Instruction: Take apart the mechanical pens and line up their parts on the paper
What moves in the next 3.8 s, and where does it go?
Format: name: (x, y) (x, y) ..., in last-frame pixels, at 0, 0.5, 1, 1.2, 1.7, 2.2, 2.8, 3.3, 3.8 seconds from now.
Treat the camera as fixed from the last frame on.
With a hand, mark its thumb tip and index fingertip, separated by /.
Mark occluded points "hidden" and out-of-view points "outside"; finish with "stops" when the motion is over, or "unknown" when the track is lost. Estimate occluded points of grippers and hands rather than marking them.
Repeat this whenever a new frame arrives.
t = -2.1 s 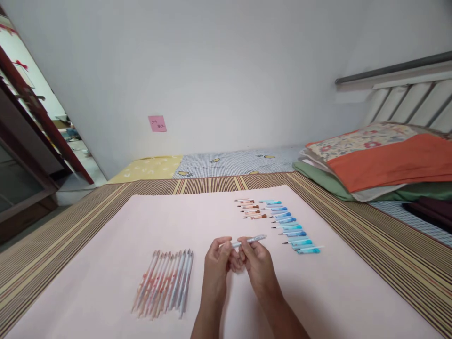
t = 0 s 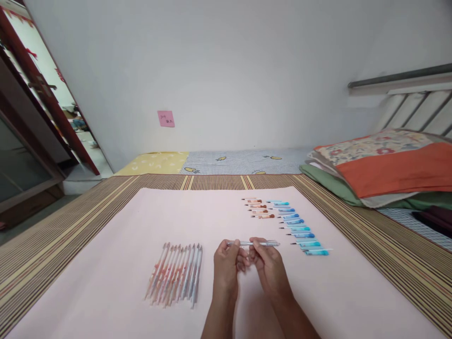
pale blue-grey pen barrel: (261, 243) (268, 245) (266, 249) (265, 250) (261, 252) (260, 250) (251, 250) (242, 252) (245, 251)
pen tip section with white refill: (236, 243) (239, 244) (239, 240) (245, 243) (241, 241) (239, 240) (232, 232) (223, 231) hidden
left hand: (242, 239)/(237, 247) (234, 236)/(230, 247) (230, 242)/(230, 244) (235, 245)/(235, 245) (231, 243)/(232, 244) (232, 243)/(232, 242) (227, 240)/(230, 239) (217, 240)/(217, 242) unknown
right hand: (254, 240)/(251, 243) (257, 240)/(253, 241) (254, 243)/(252, 238) (251, 241)/(248, 238) (263, 238)/(255, 236) (266, 236)/(251, 234) (244, 243)/(237, 235) (232, 253)/(232, 248) (233, 251)/(236, 253)

